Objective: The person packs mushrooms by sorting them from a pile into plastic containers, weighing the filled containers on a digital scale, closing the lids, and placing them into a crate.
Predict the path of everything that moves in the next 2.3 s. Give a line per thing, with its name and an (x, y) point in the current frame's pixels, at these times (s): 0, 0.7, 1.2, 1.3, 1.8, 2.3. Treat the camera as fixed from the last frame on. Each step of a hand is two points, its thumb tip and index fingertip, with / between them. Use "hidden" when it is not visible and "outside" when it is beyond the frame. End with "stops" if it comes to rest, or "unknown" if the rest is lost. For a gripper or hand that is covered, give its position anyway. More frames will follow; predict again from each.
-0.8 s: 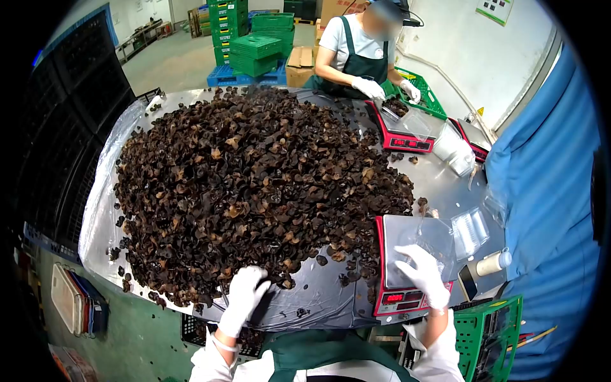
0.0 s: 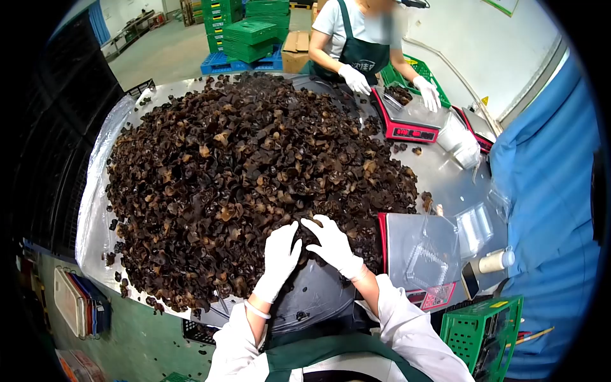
handful of dark wood ear mushrooms: (304, 229) (322, 292) (326, 299) (328, 301) (327, 300) (324, 306)
left hand: (300, 242)/(295, 223) (304, 312)/(305, 297) (309, 316)/(305, 304) (313, 313)/(308, 301) (315, 307)/(313, 297) (299, 294)/(298, 290)
right hand: (309, 248)/(305, 219) (345, 304)/(343, 285) (348, 307)/(343, 292) (353, 302)/(351, 287) (336, 303)/(334, 284) (344, 289)/(342, 285)

